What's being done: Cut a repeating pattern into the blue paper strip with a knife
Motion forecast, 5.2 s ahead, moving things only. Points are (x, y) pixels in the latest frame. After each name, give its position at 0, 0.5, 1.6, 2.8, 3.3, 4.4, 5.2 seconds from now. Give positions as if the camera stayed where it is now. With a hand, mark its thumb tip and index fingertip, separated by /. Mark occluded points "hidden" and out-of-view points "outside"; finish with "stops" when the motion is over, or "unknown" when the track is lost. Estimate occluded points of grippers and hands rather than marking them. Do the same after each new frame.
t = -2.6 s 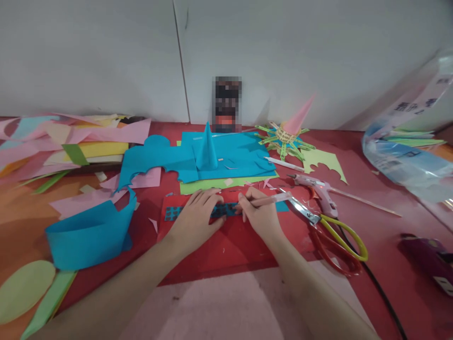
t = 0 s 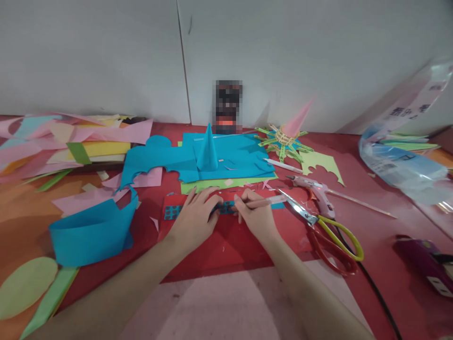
pink pen-style craft knife: (259, 203) (261, 201) (260, 202) (259, 203) (262, 201) (274, 200) (279, 200)
right hand: (236, 196)/(246, 210) (240, 197)/(249, 209) (238, 196)/(246, 210) (238, 197)/(247, 210) (241, 195)/(251, 208) (252, 188)/(257, 203) (256, 186)/(260, 201)

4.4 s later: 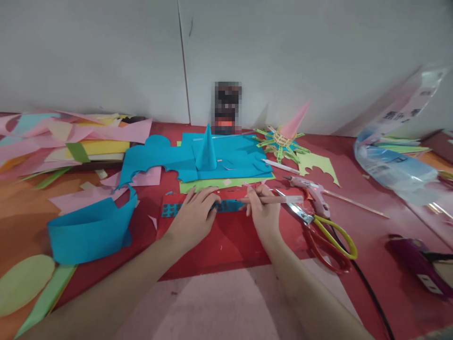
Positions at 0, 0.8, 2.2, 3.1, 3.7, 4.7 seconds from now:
pink pen-style craft knife: (270, 199) (275, 199) (259, 199) stops
right hand: (249, 188)/(254, 202) (253, 185)/(257, 200) (238, 191)/(246, 206) stops

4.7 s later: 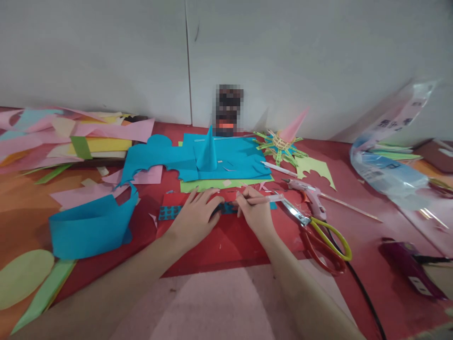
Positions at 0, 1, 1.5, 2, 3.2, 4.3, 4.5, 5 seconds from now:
pink pen-style craft knife: (257, 200) (259, 199) (262, 199) (270, 202) (258, 200) stops
right hand: (238, 194)/(245, 206) (240, 192)/(246, 206) (244, 190)/(248, 204) (249, 189)/(254, 204) (238, 191)/(246, 205) stops

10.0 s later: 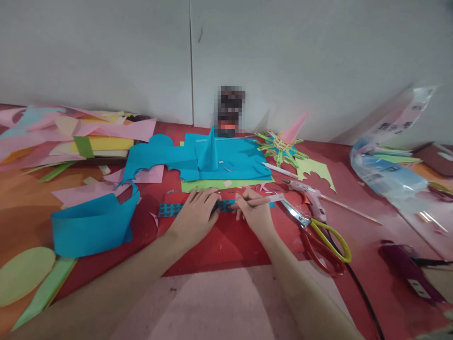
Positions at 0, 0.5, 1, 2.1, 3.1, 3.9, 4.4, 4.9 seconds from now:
pink pen-style craft knife: (258, 201) (257, 201) (256, 202) (257, 201) (272, 200) (276, 198) (274, 199) (264, 196)
left hand: (215, 208)/(220, 204) (215, 207)/(220, 204) (215, 207)/(220, 204) (215, 207)/(220, 204) (215, 207)/(220, 204) (218, 209)/(218, 199) (219, 209)/(217, 200) (235, 227)/(236, 221)
right hand: (236, 195)/(244, 207) (237, 196)/(245, 208) (237, 196)/(244, 208) (238, 196)/(245, 208) (254, 187)/(257, 201) (256, 186)/(260, 199) (255, 186)/(259, 200) (245, 186)/(247, 198)

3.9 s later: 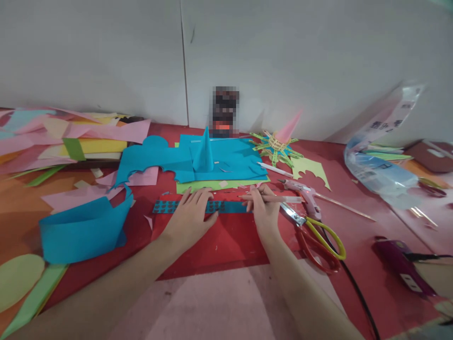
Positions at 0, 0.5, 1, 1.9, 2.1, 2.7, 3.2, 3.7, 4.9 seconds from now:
pink pen-style craft knife: (271, 198) (269, 199) (259, 197) (258, 198) (259, 197) (259, 194) (267, 203) (265, 208) (262, 200)
left hand: (214, 210)/(214, 200) (214, 210)/(213, 201) (230, 228)/(231, 222) (242, 257)/(234, 227) (241, 259)/(235, 228) (242, 261)/(236, 226) (243, 258)/(234, 226) (245, 258)/(235, 224) (240, 259)/(235, 228)
right hand: (251, 186)/(255, 199) (250, 187)/(254, 200) (240, 186)/(242, 199) (240, 186)/(242, 198) (241, 185)/(241, 196) (242, 182)/(241, 193) (247, 188)/(246, 196) (245, 190)/(254, 199) (244, 186)/(240, 195)

